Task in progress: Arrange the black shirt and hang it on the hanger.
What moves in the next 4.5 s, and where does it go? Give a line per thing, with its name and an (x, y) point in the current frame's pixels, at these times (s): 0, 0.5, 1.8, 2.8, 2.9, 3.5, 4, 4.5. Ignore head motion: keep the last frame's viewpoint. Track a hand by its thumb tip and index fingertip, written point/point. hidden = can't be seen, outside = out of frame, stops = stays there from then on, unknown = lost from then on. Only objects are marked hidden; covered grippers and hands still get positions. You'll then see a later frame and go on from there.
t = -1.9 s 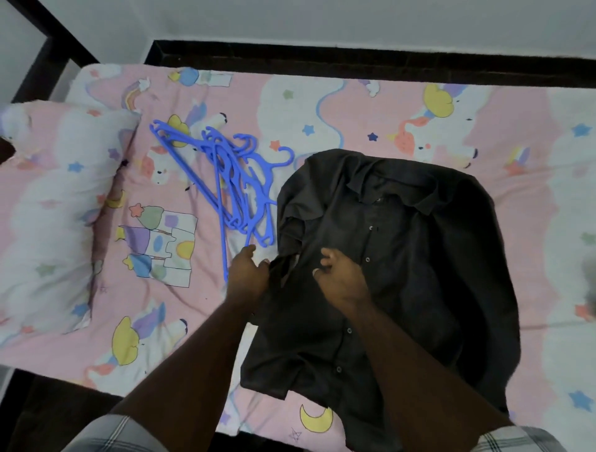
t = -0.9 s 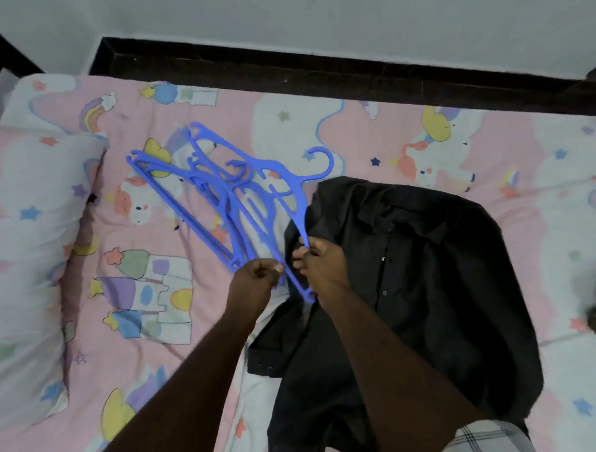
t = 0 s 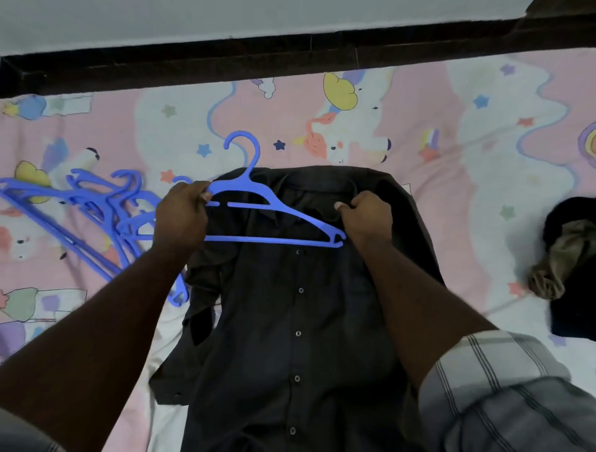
blue plastic hanger: (237, 205) (245, 186) (325, 207) (322, 197) stops
left hand: (200, 191)/(205, 192) (202, 178)/(207, 177) (267, 208)/(264, 217) (277, 233)/(280, 226) (282, 255)/(286, 250) (289, 265)/(295, 259) (293, 256)/(299, 249) (293, 254)/(301, 253)
right hand: (339, 204)/(352, 213) (383, 201)/(373, 193) (303, 212)/(293, 211) (329, 249)/(329, 245) (316, 261)/(317, 259) (306, 291)/(305, 288) (300, 242)/(313, 259) (305, 235)/(319, 247)

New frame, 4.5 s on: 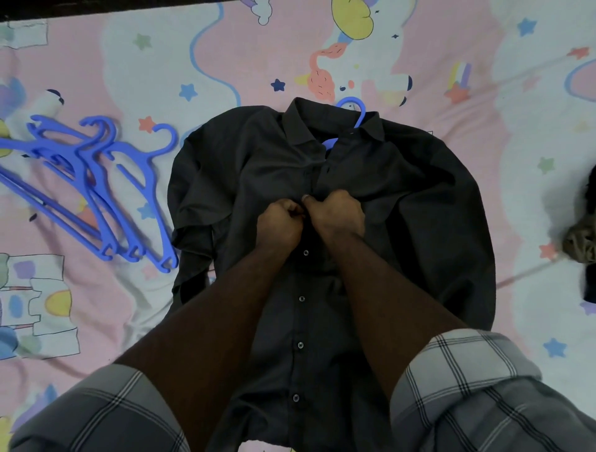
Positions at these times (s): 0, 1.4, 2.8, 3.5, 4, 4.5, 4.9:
black button-up shirt: (315, 272) (316, 281) (315, 291) (314, 288) (313, 281) (312, 276) (312, 274)
left hand: (295, 214)/(304, 214) (310, 217)/(313, 214) (304, 221)/(310, 223) (304, 220)/(304, 217) (308, 244)/(303, 239) (299, 206)/(305, 198) (305, 207)/(312, 199)
right hand: (309, 192)/(324, 207) (321, 222)/(329, 213) (312, 229)/(321, 219) (307, 228)/(322, 216) (318, 215)/(327, 215) (312, 207)/(329, 201) (325, 206)/(326, 200)

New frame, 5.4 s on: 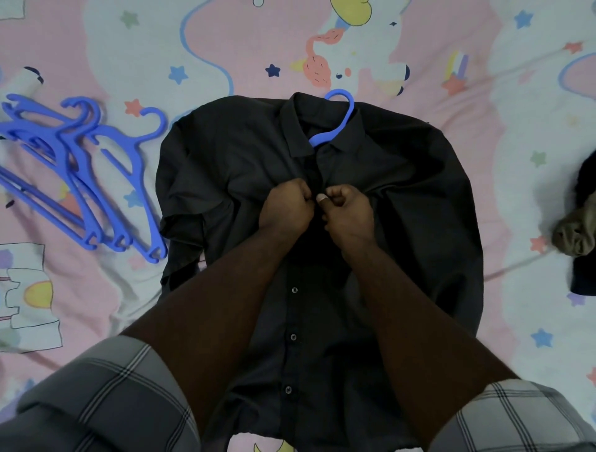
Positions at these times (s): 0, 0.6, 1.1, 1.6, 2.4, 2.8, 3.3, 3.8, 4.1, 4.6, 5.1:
black button-up shirt: (307, 266) (307, 268) (307, 270) (307, 268) (308, 264) (308, 264) (306, 268) (305, 270) (306, 270) (305, 269) (307, 286)
blue plastic hanger: (324, 139) (324, 139) (324, 139) (324, 139) (324, 139) (324, 139) (324, 139) (324, 139) (324, 139) (324, 139) (315, 129)
left hand: (311, 199)/(310, 201) (311, 194)/(312, 191) (307, 187)/(308, 188) (307, 192)/(300, 194) (310, 158)/(311, 145) (304, 161)/(307, 158) (302, 160)/(305, 167) (307, 164)/(308, 172) (302, 164)/(306, 170) (304, 176)/(301, 184) (289, 192)/(293, 169)
right hand: (317, 196)/(320, 196) (318, 196)/(313, 194) (310, 193)/(311, 197) (322, 178)/(326, 184) (328, 171)/(335, 172) (321, 178)/(327, 178) (312, 174)/(312, 173) (304, 169)/(307, 179) (305, 173)/(307, 179) (342, 120)/(346, 120) (331, 73)/(331, 63)

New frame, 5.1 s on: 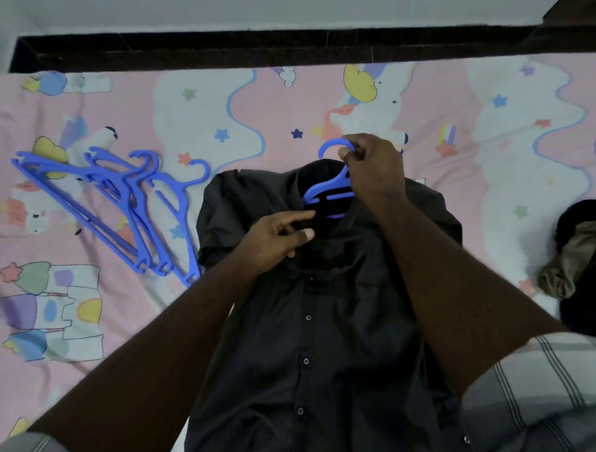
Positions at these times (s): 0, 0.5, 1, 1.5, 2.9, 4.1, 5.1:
black button-up shirt: (321, 312) (318, 363) hidden hidden hidden hidden hidden
blue plastic hanger: (333, 188) (403, 41) hidden hidden hidden hidden hidden
left hand: (311, 233)/(314, 215) (232, 120)/(224, 65) unknown
right hand: (345, 147)/(345, 138) outside unknown

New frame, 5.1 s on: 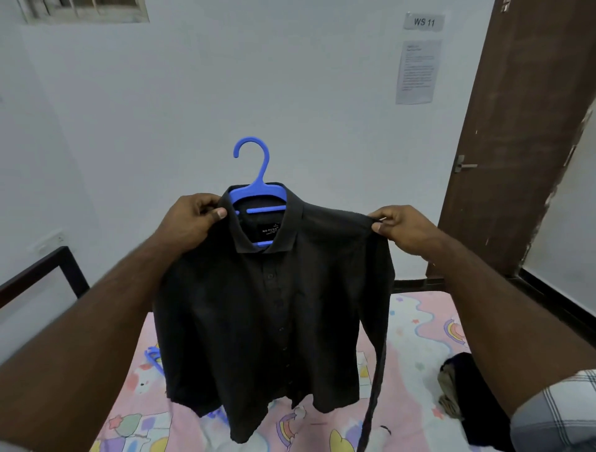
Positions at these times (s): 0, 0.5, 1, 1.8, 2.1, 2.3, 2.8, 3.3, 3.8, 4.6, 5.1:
black button-up shirt: (279, 308) (270, 313) (288, 298) (293, 313) (281, 311) (268, 309) (277, 328) (245, 330) (223, 317) (233, 321) (127, 389)
blue plastic hanger: (259, 196) (255, 195) (261, 186) (284, 182) (279, 182) (276, 193) (251, 212) (235, 205) (217, 203) (189, 196) (10, 235)
left hand: (222, 211)/(229, 207) (218, 210)/(225, 208) (226, 206)/(228, 201) (167, 228)/(169, 233) (159, 218)/(164, 225) (148, 205)/(153, 211) (214, 229)/(221, 227) (194, 217)/(201, 218) (174, 211)/(183, 214) (139, 250)/(129, 225) outside
right hand: (374, 227)/(366, 223) (352, 232)/(348, 214) (364, 209)/(358, 205) (382, 211)/(376, 205) (376, 214)/(373, 208) (375, 219)/(368, 213) (355, 224)/(349, 218) (361, 234)/(351, 222) (317, 229)/(308, 221) (292, 214)/(284, 204) (204, 239)/(189, 228)

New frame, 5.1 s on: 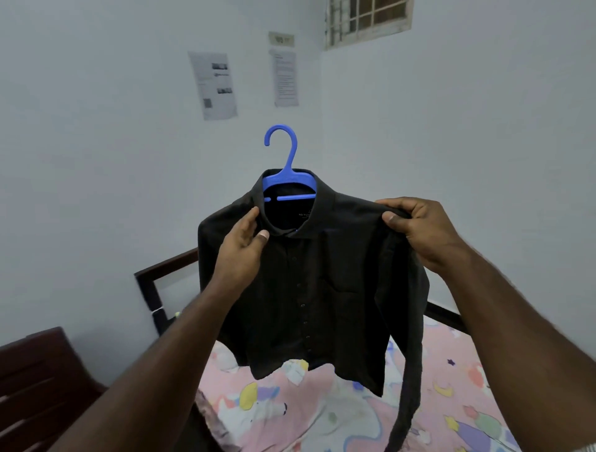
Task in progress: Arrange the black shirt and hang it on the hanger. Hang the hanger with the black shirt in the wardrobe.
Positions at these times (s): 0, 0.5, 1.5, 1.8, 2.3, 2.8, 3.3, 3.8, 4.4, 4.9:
black button-up shirt: (307, 289) (182, 338) hidden hidden hidden hidden hidden hidden hidden hidden
blue plastic hanger: (289, 183) (132, 207) hidden hidden hidden hidden hidden hidden hidden hidden
left hand: (264, 233)/(256, 207) (36, 272)/(53, 253) unknown
right hand: (384, 216)/(376, 205) (263, 238)/(252, 226) outside outside unknown

